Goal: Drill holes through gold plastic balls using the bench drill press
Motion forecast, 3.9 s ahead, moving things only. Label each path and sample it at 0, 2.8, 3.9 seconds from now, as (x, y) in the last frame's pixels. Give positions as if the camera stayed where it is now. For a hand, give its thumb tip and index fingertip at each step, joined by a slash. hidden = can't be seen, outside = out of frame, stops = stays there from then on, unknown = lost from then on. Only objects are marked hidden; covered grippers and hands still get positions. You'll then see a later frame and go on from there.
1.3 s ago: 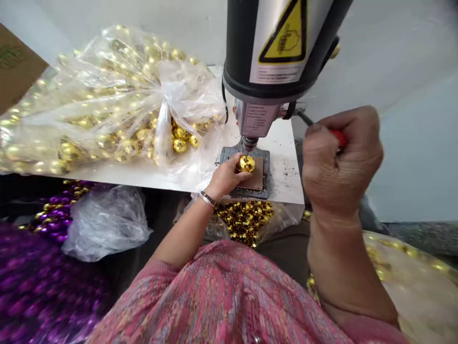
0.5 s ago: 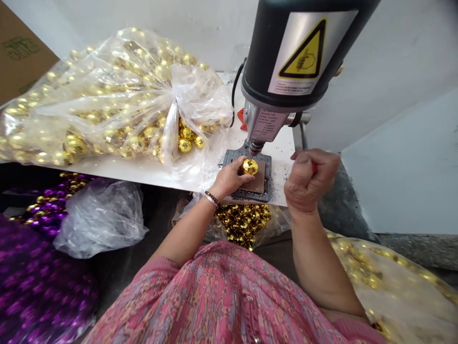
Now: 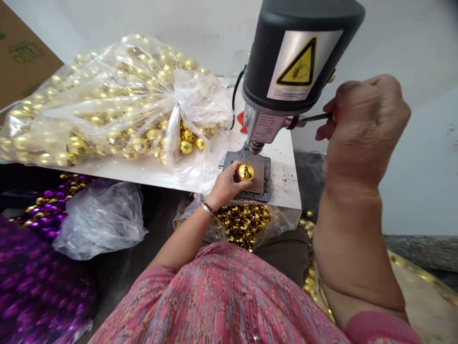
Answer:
drill press feed lever with red knob: (322, 117) (325, 93) (310, 143)
left hand: (249, 183)/(246, 169) (251, 177)/(249, 158) (251, 178)/(252, 163)
right hand: (344, 79)/(333, 103) (363, 10)/(356, 48) (314, 153)/(304, 153)

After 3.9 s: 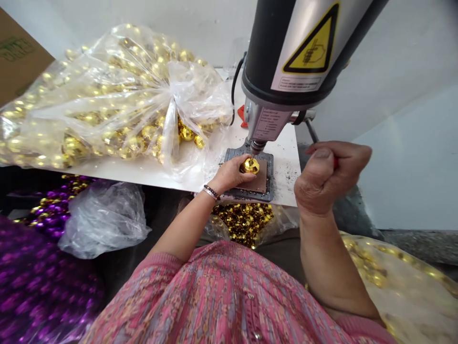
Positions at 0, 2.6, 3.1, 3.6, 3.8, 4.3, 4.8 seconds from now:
drill press feed lever with red knob: (317, 140) hidden hidden hidden (335, 106) (333, 121) (320, 140)
gold plastic ball: hidden (234, 166) (244, 166) (249, 165) stops
left hand: (252, 176)/(254, 161) (240, 170)/(238, 160) (247, 173)/(245, 158) (252, 175)/(251, 158) stops

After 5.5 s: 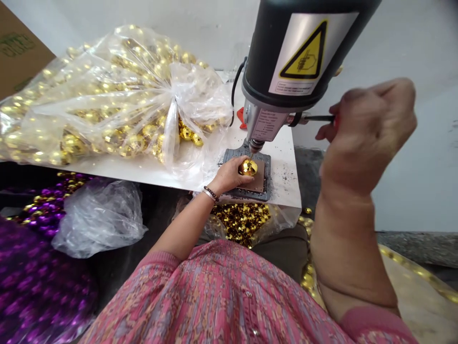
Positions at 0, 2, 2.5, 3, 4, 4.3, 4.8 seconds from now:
drill press feed lever with red knob: (323, 118) hidden hidden (325, 95) (300, 147) (321, 124) (324, 113)
gold plastic ball: hidden (237, 166) (243, 165) (247, 167) (248, 168) (249, 168) hidden
left hand: (250, 179)/(250, 162) (242, 169)/(237, 158) (246, 171)/(245, 157) (250, 176)/(248, 158) (250, 177)/(251, 163) (251, 177)/(251, 163) (230, 184)/(229, 171)

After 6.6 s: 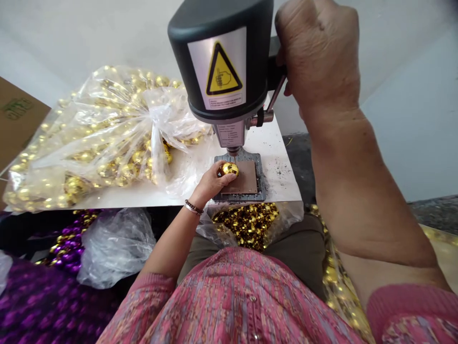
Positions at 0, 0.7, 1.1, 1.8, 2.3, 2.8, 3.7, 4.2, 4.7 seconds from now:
drill press feed lever with red knob: (278, 88) (281, 88) (280, 134) (273, 143) (286, 98) (283, 104) (282, 112) stops
gold plastic ball: (230, 170) (239, 171) (239, 170) (240, 171) (241, 199) hidden hidden hidden hidden
left hand: (235, 175)/(230, 164) (244, 179)/(238, 162) (244, 180)/(240, 162) (244, 181)/(242, 165) (248, 211)/(246, 194) (179, 169)/(183, 161) (157, 174)/(162, 171) (163, 161)/(163, 155) unknown
right hand: outside/(285, 45) (292, 1)/(292, 40) (284, 137)/(285, 143) (276, 162)/(269, 159) (295, 42)/(286, 75) (298, 61)/(288, 89) (300, 82)/(286, 104) (304, 79)/(289, 106) (300, 89)/(293, 108)

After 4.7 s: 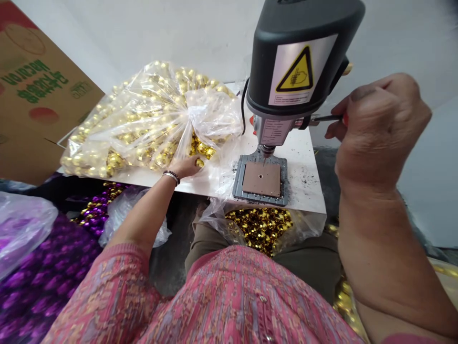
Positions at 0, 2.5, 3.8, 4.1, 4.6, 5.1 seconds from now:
drill press feed lever with red knob: (331, 118) (338, 102) (319, 140) (318, 137) (330, 119) (329, 121)
gold plastic ball: hidden (262, 171) (264, 170) (263, 171) (261, 194) hidden
right hand: (361, 94)/(347, 113) (376, 30)/(368, 64) (317, 155)/(310, 154) (319, 149)/(312, 155) (355, 80)/(343, 112) (361, 91)/(347, 116)

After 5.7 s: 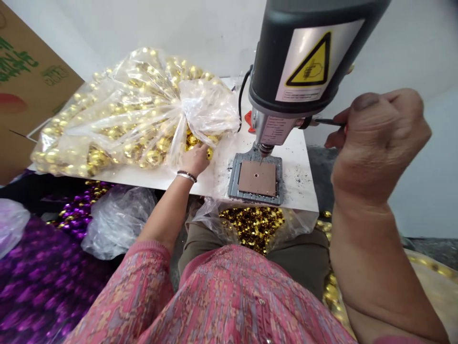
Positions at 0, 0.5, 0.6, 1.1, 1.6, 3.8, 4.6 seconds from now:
drill press feed lever with red knob: (331, 121) (334, 119) (337, 116) (338, 115) (329, 123) (337, 116) (338, 89)
gold plastic ball: (208, 152) (247, 174) (248, 170) (254, 167) (258, 169) hidden hidden
gold plastic ball: hidden hidden hidden hidden hidden (196, 148) (243, 169)
left hand: (205, 159)/(209, 149) (252, 176)/(249, 169) (254, 172)/(251, 167) (258, 174)/(255, 164) (257, 179)/(252, 159) (201, 157)/(197, 149) (246, 170)/(246, 163)
right hand: (364, 91)/(347, 121) (367, 75)/(357, 115) (362, 70)/(356, 111) (352, 65)/(359, 107) (351, 106)/(343, 133) (370, 75)/(348, 113) (378, 2)/(360, 46)

